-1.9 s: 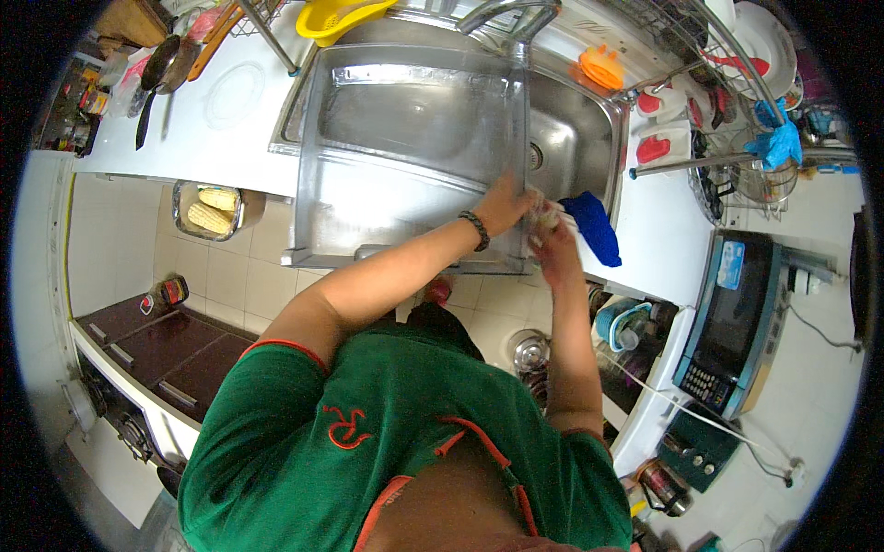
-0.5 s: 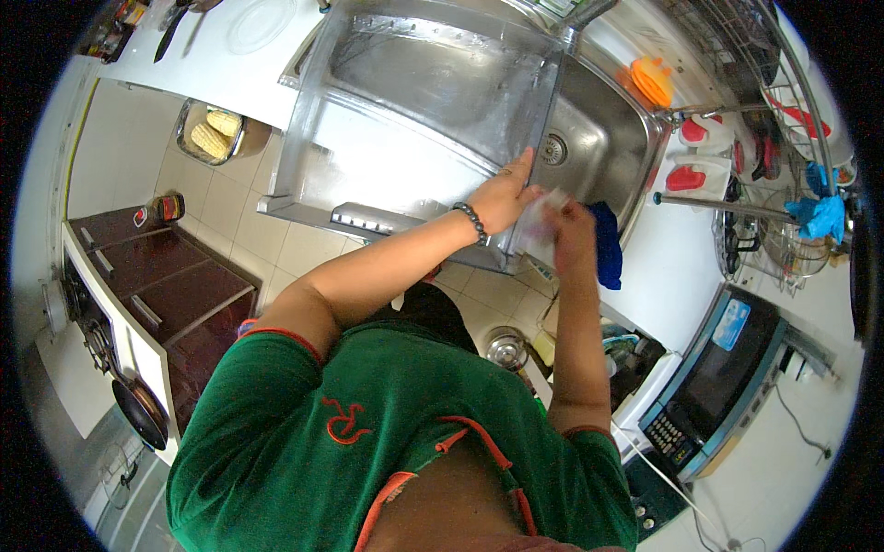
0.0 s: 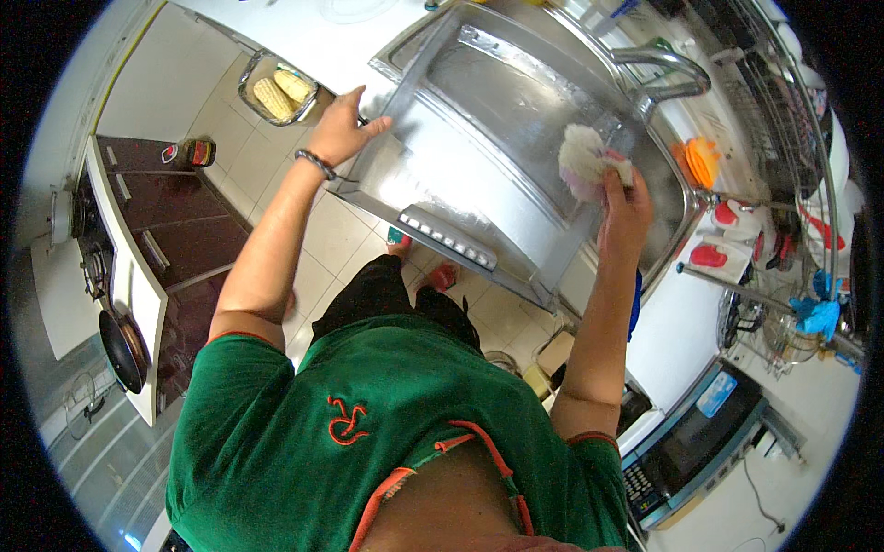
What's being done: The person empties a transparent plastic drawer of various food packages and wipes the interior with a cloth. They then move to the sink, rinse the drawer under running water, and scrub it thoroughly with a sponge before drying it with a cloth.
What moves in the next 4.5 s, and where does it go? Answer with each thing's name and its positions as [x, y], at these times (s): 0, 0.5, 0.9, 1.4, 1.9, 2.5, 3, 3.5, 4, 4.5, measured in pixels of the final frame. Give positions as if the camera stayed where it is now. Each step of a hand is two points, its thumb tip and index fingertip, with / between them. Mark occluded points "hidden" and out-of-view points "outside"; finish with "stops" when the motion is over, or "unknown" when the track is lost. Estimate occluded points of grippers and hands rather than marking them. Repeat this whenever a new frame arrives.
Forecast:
transparent plastic drawer: [493, 159] [492, 137] [483, 126] [465, 116] [486, 145] [489, 151] hidden hidden hidden [485, 151]
white and lilac cloth: [587, 161] [435, 127] [371, 196] [389, 91] [377, 75] [361, 112] [367, 106] [412, 39] [341, 162] [312, 189]
left hand: [392, 124]/[367, 91] [397, 136]/[397, 109] [390, 130]/[397, 112] [346, 104]/[363, 101] [380, 80]/[389, 87] [359, 121]/[361, 127] [366, 108]/[368, 117] [410, 47]/[411, 55] [341, 152]/[355, 158] [300, 179]/[309, 178]
right hand: [608, 173]/[613, 157] [457, 119]/[458, 111] [384, 179]/[381, 162] [361, 137]/[363, 115] [411, 188]/[431, 136] [407, 184]/[430, 135] unknown

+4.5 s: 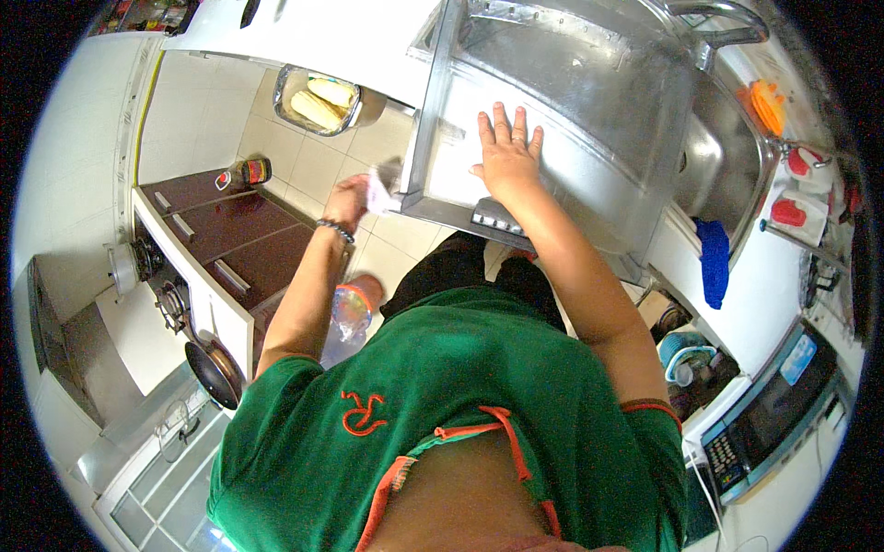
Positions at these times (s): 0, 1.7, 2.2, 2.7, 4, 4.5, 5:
transparent plastic drawer: [555, 124] [787, 319] [781, 263] [677, 183] [639, 174] [643, 167] [646, 166]
white and lilac cloth: [381, 190] [681, 208] [685, 207] [717, 261] [731, 144] [664, 81] [589, 150]
left hand: [367, 183]/[376, 180] [691, 401]/[721, 345] [808, 264]/[795, 126] [466, 194]/[519, 196] [535, 173]/[521, 138] stops
right hand: [473, 167]/[484, 115] [697, 204]/[694, 190] [696, 198]/[694, 188] [755, 249]/[734, 224] [732, 164]/[739, 159] [634, 119]/[643, 97] [580, 162]/[585, 132]

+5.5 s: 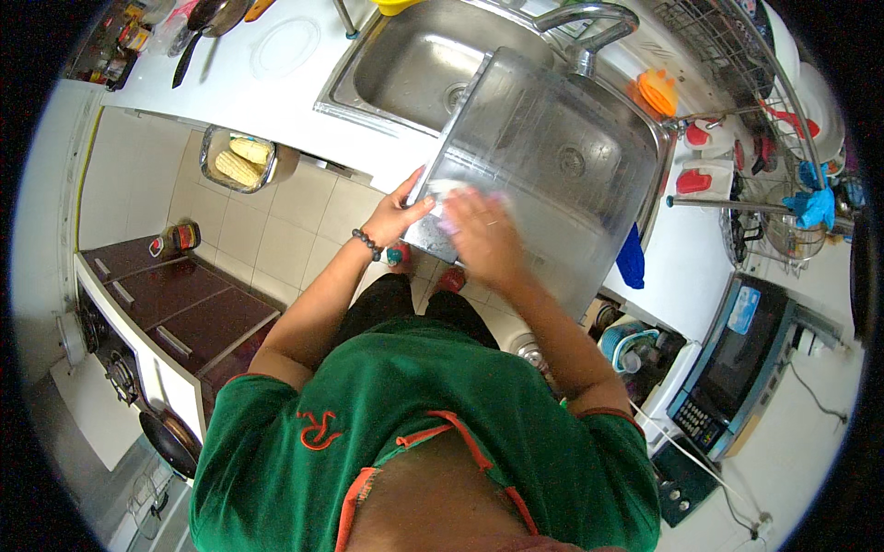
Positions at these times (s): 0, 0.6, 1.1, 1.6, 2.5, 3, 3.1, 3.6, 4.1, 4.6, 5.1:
transparent plastic drawer: [536, 179] [531, 174] [543, 196] [556, 207] [555, 213] [555, 218] [559, 214] [557, 206] [553, 205] [548, 211] [550, 204]
white and lilac cloth: [456, 197] [551, 93] [619, 135] [660, 188] [632, 276] [635, 302] [621, 265] [562, 302] [542, 145] [539, 107] [486, 161]
left hand: [434, 203]/[425, 171] [434, 204]/[422, 173] [441, 217]/[432, 188] [464, 221]/[453, 188] [455, 214]/[444, 186] [458, 216]/[447, 188] [466, 215]/[453, 187] [468, 215]/[458, 189] [457, 198]/[464, 191] [456, 200]/[463, 205] [432, 190]/[455, 202]
right hand: [469, 220]/[467, 194] [508, 68]/[513, 67] [591, 131]/[598, 128] [649, 197]/[665, 192] [638, 276]/[638, 270] [612, 312]/[632, 293] [589, 297]/[611, 273] [551, 327]/[542, 306] [513, 194]/[509, 167] [496, 143]/[505, 142] [472, 174]/[478, 175]

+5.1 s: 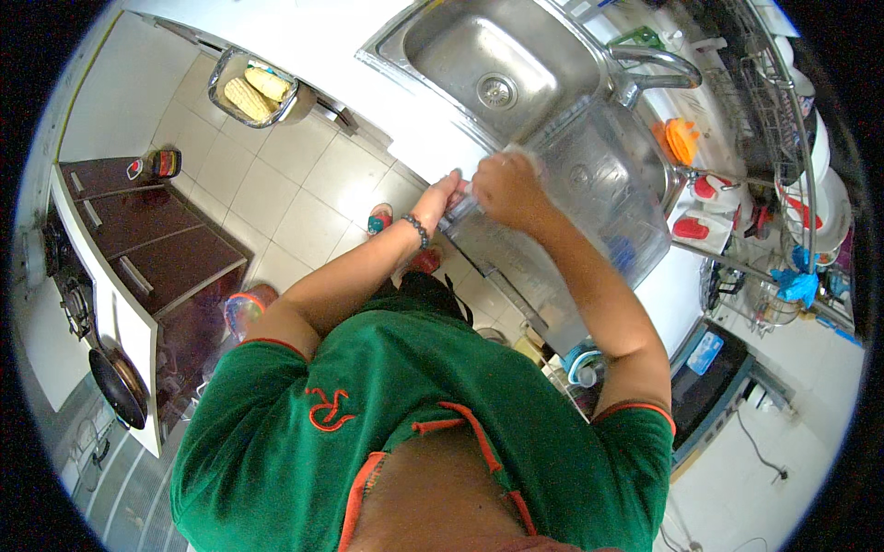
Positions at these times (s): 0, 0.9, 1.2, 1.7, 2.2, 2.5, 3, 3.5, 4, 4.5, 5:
transparent plastic drawer: [564, 214] [563, 222] [561, 223] [563, 223] [565, 219] [561, 221] [563, 222] [561, 223] [552, 225] [545, 230] [551, 233]
white and lilac cloth: [519, 157] [463, 205] [480, 174] [518, 147] [502, 141] [493, 137] [504, 136] [515, 135] [548, 105] [574, 97] [569, 106]
left hand: [453, 169]/[472, 187] [438, 157]/[466, 186] [440, 160]/[465, 191] [446, 157]/[461, 183] [445, 164]/[464, 177] [459, 168]/[461, 188] [461, 176]/[465, 188] [457, 166]/[461, 187] [460, 167]/[459, 191] [472, 190]/[465, 204] [468, 198]/[457, 208]
right hand: [502, 166]/[507, 169] [465, 192]/[475, 188] [494, 180]/[500, 172] [484, 170]/[500, 162] [451, 196]/[453, 183] [479, 168]/[484, 155] [466, 178]/[477, 174] [494, 158]/[502, 153] [532, 123]/[541, 117] [572, 101]/[577, 101] [577, 115]/[574, 113]

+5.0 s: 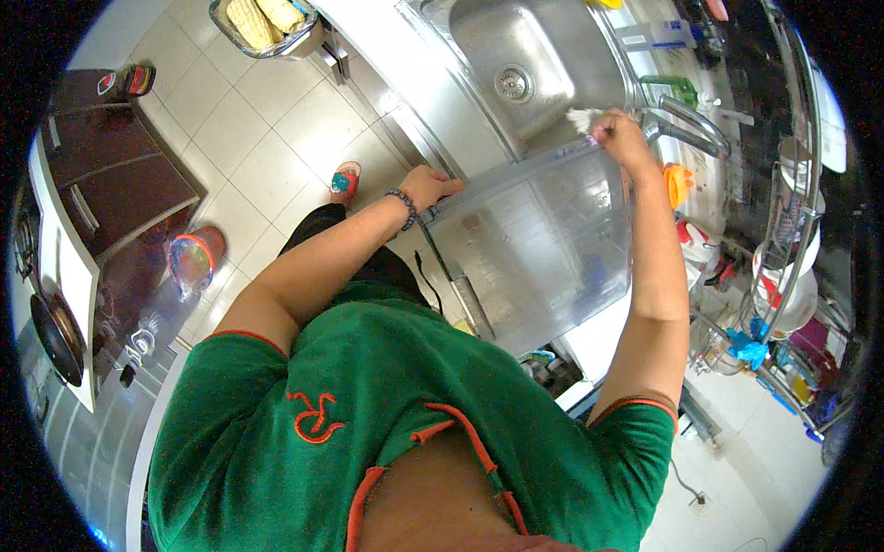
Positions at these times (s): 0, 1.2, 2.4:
white and lilac cloth: [586, 124] [612, 132] [579, 132]
right hand: [591, 135]/[589, 132] [614, 118]/[610, 119] [573, 142]/[578, 141]

